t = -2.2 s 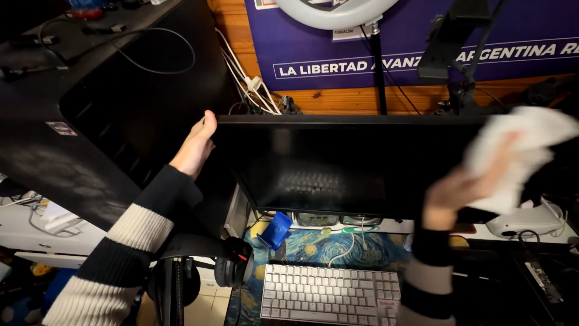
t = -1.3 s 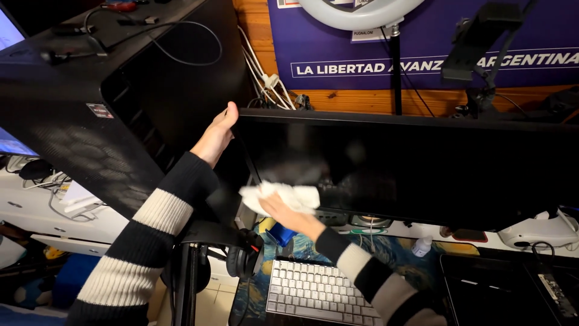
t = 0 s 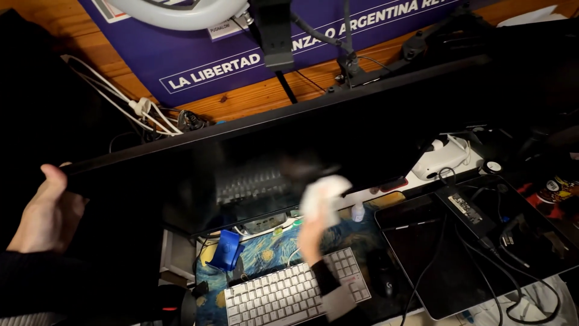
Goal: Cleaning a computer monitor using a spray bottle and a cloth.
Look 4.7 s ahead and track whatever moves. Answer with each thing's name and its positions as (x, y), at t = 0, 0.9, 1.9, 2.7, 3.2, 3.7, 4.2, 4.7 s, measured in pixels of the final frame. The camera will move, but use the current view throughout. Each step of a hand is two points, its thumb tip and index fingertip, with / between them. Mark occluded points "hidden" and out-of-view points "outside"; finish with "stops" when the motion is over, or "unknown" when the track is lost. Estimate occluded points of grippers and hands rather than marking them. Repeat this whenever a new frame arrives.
white cloth: (324, 197) (501, 74) (400, 224) (303, 257) (341, 266) (369, 251) (427, 136) (393, 134)
left hand: (41, 162)/(71, 169) (81, 170)/(106, 173) (174, 272)/(166, 238) (278, 232)/(278, 219) (349, 273)/(326, 222) (356, 226)/(341, 215) (325, 117)/(312, 118) (330, 125)/(312, 121)
right hand: (307, 210)/(313, 194) (497, 89)/(505, 74) (434, 213)/(396, 203) (322, 253)/(307, 242) (335, 247)/(324, 236) (370, 240)/(372, 226) (416, 137)/(458, 121) (383, 138)/(411, 122)

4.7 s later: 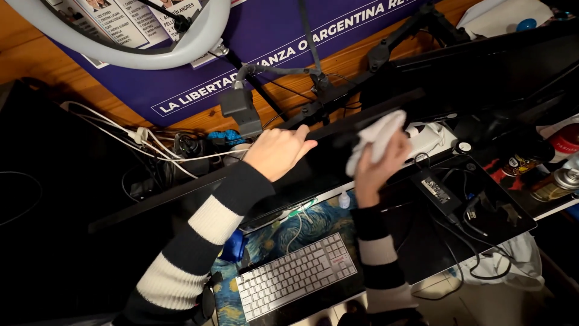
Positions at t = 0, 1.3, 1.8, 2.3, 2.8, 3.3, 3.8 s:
white cloth: (377, 139) (371, 149) (296, 184) (249, 198) (268, 176) (240, 235) (158, 249)
left hand: (315, 144)/(297, 141) (253, 176)/(244, 157) (247, 177)/(238, 163) (249, 176)/(241, 163) (138, 221)/(138, 200) (115, 239)/(116, 216) (109, 244)/(103, 224)
right hand: (369, 143)/(393, 126) (361, 153)/(386, 140) (300, 191)/(309, 186) (268, 201)/(260, 192) (274, 181)/(267, 168) (246, 239)/(221, 240) (170, 253)/(131, 259)

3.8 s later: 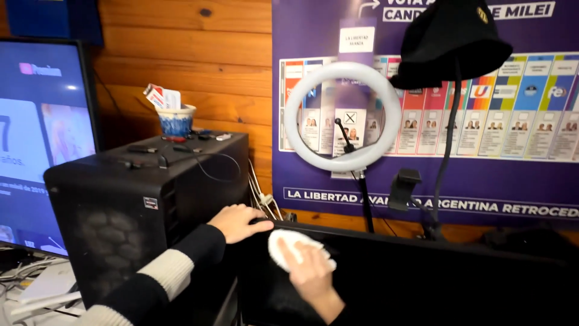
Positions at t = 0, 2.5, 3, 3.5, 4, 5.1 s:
white cloth: (295, 249) hidden hidden hidden (495, 271) (263, 238)
left hand: (270, 227)/(262, 219) (260, 231)/(256, 226) (257, 227)/(252, 222) (258, 226)/(252, 219) (256, 224)/(251, 216) (247, 221)/(245, 218)

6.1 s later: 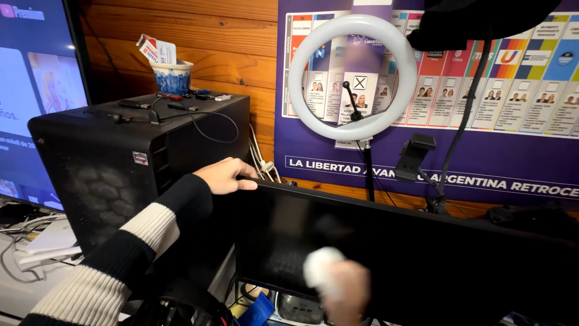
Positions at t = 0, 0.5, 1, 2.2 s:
white cloth: (323, 269) (375, 235) (261, 213) (361, 293)
right hand: (328, 282)/(331, 268) (370, 245)/(388, 229) (267, 222)/(257, 200) outside/(356, 313)

